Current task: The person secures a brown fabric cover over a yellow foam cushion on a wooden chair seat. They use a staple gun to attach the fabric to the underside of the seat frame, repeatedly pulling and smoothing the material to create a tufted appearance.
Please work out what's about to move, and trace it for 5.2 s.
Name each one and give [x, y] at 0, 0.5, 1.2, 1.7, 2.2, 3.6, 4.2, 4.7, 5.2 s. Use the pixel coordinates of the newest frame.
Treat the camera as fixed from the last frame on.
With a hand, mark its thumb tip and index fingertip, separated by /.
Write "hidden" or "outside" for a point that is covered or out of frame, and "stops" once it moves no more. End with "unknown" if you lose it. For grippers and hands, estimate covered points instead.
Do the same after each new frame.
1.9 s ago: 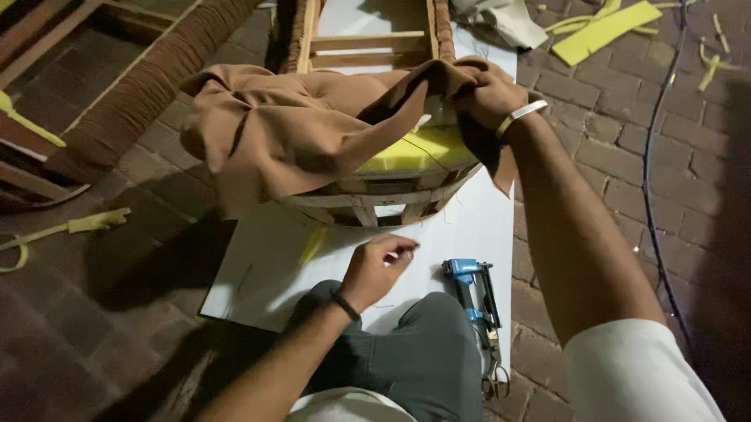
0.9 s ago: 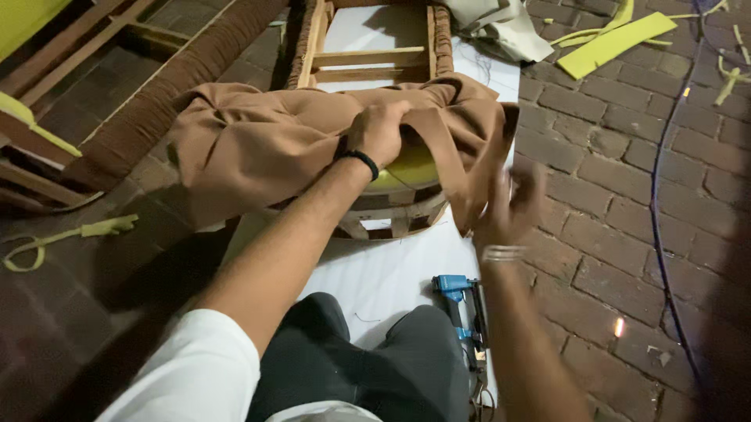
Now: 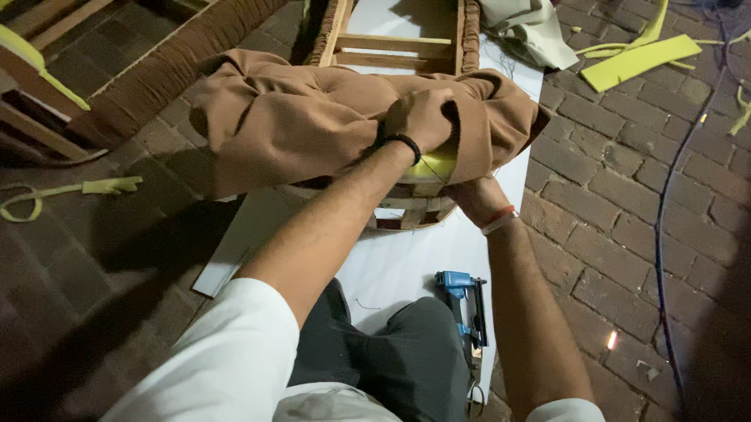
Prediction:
brown fabric cover: [352, 117] [351, 115] [362, 118] [363, 118] [363, 120] [362, 123] [360, 126] [386, 129] [386, 129]
blue pneumatic staple gun: [465, 305] [465, 305] [465, 305] [465, 305] [465, 305] [465, 305] [465, 305] [480, 322] [500, 341]
dark tufting thread: [437, 173] [437, 173] [446, 182] [442, 172] hidden [458, 226] [445, 260] [435, 270] [421, 274]
left hand: [446, 112]/[457, 98] [448, 114]/[458, 106] [449, 115]/[461, 104] [456, 115]/[469, 108] [457, 129]/[478, 106] [454, 288]/[456, 298] [455, 341]/[456, 344] [435, 348]/[438, 355] [416, 356]/[403, 357]
right hand: [450, 175]/[443, 166] [450, 186]/[453, 166] [460, 208]/[445, 212] [453, 181]/[450, 186] [476, 226]/[471, 245] [492, 135]/[481, 98] [488, 173]/[497, 141] [459, 330]/[479, 319] [475, 323]/[492, 328]

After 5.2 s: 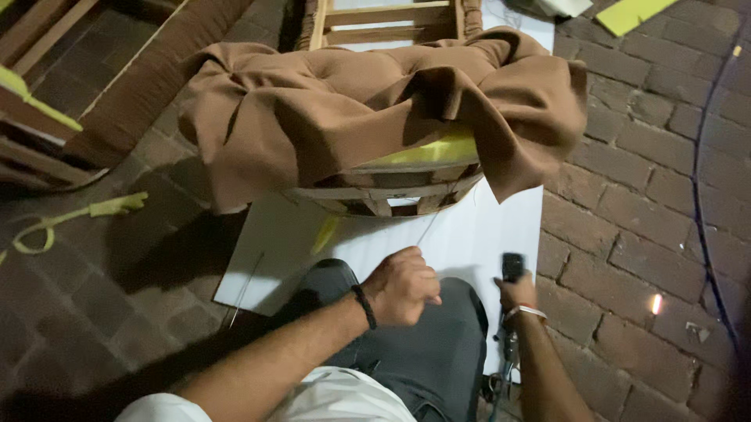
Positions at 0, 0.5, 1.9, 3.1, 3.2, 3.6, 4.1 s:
brown fabric cover: [375, 103] [375, 103] [375, 103] [375, 103] [375, 103] [375, 103] [391, 88]
blue pneumatic staple gun: [513, 287] [546, 335] [470, 246] [534, 260] [532, 275] [532, 311] [532, 311]
dark tufting thread: [429, 227] [417, 225] [416, 213] [439, 223] [435, 226] [457, 227] hidden
left hand: [434, 300]/[423, 302] [419, 289]/[401, 289] [391, 266]/[382, 261] [445, 303]/[433, 302] [443, 310]/[427, 309] [363, 253]/[389, 233] [165, 142]/[178, 137]
right hand: [488, 274]/[504, 277] [523, 340]/[531, 350] [457, 250]/[459, 231] [514, 257]/[521, 245] [514, 269]/[522, 262] [489, 236]/[494, 223] [279, 185]/[261, 87]

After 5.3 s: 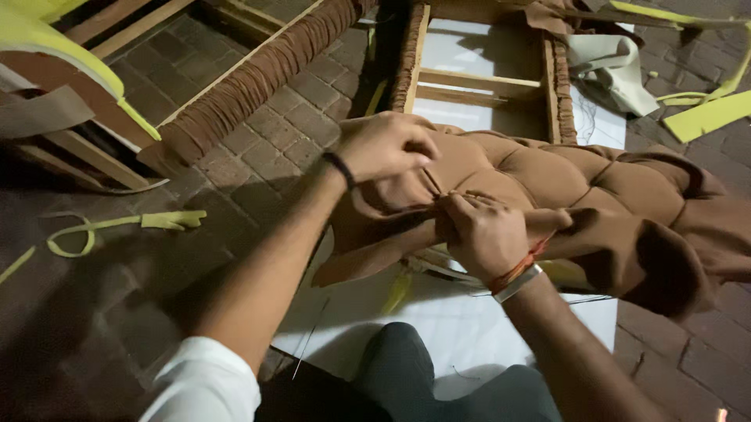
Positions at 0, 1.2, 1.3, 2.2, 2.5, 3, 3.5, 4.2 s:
brown fabric cover: [528, 199] [556, 203] [562, 201] [542, 208] [563, 206] [565, 180] [554, 165] [551, 178]
left hand: [428, 165]/[430, 159] [380, 154]/[388, 148] [413, 162]/[427, 124] [408, 138]/[414, 135] [413, 159]/[419, 156] [382, 163]/[384, 161] [408, 261]/[404, 250] [376, 303]/[374, 312]
right hand: [445, 220]/[444, 205] [439, 172]/[448, 149] [449, 150]/[451, 131] [444, 203]/[440, 194] [452, 204]/[454, 189] [463, 173]/[450, 162] [517, 154]/[510, 134] [478, 165]/[470, 140]

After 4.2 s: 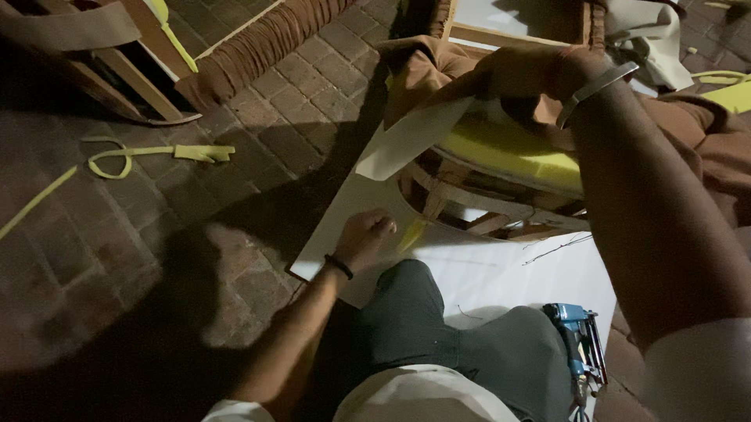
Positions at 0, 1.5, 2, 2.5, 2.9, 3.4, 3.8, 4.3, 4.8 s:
brown fabric cover: [563, 117] [591, 122] [604, 126] [597, 162] stops
blue pneumatic staple gun: [578, 340] [578, 340] [578, 340] [578, 340] [573, 349] [570, 335] [572, 294] [469, 253] [468, 253]
left hand: [391, 217]/[388, 227] [434, 249]/[430, 258] [459, 271]/[453, 271] [447, 275]/[450, 271] [453, 268]/[449, 272] [450, 256]/[445, 260] [472, 261]/[475, 266] [463, 259]/[465, 262] [467, 263]/[468, 265]
right hand: [495, 91]/[491, 70] [487, 106]/[484, 74] [473, 121]/[471, 86] [550, 241]/[572, 225] [567, 362]/[579, 344] [554, 353]/[559, 333] [559, 322]/[569, 285] [463, 277]/[469, 228] [459, 276]/[472, 235]

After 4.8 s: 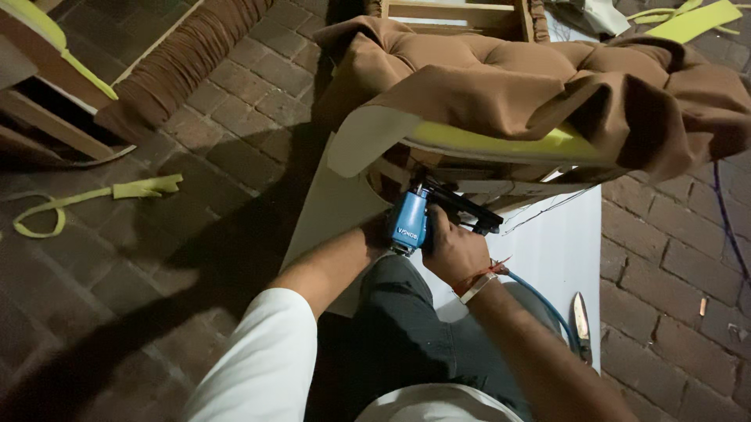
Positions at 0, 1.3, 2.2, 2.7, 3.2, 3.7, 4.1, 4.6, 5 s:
blue pneumatic staple gun: [432, 220] [582, 279] outside outside outside hidden hidden hidden hidden
left hand: [434, 230]/[435, 232] [471, 271]/[467, 259] outside/[735, 376] outside outside unknown
right hand: [428, 244]/[432, 202] [565, 295]/[583, 277] outside outside outside unknown

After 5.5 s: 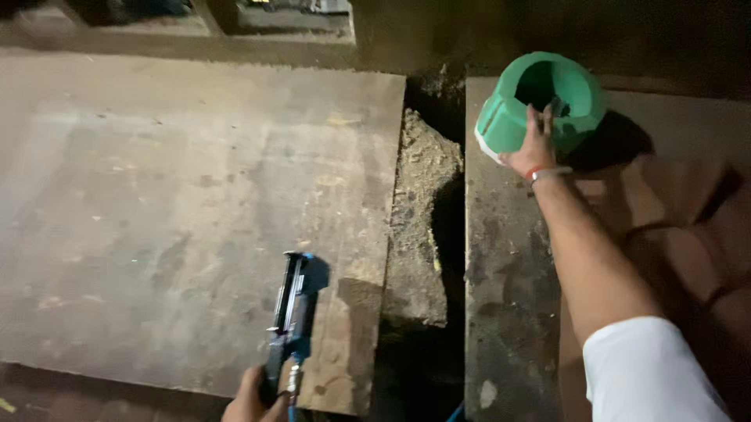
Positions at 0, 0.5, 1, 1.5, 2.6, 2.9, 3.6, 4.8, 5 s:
blue pneumatic staple gun: [296, 311] [278, 343] [241, 358] [203, 368] [209, 351] [210, 351] [211, 354] outside outside
green foam-rimmed container: [540, 108] [477, 153] [263, 257] [258, 252] stops
strip of metal staples: hidden hidden hidden hidden [261, 230] [226, 285] [211, 336] hidden hidden
left hand: [289, 391]/[264, 367] [285, 419]/[264, 400] outside/[242, 413] outside outside/[220, 416] outside/[222, 414] outside/[221, 418] outside outside
right hand: [493, 156]/[535, 95] [467, 169]/[463, 169] [299, 304]/[291, 308] [278, 253]/[281, 230] [273, 237]/[268, 225] [221, 291]/[216, 265] [224, 345]/[218, 310] [132, 413]/[132, 418] outside

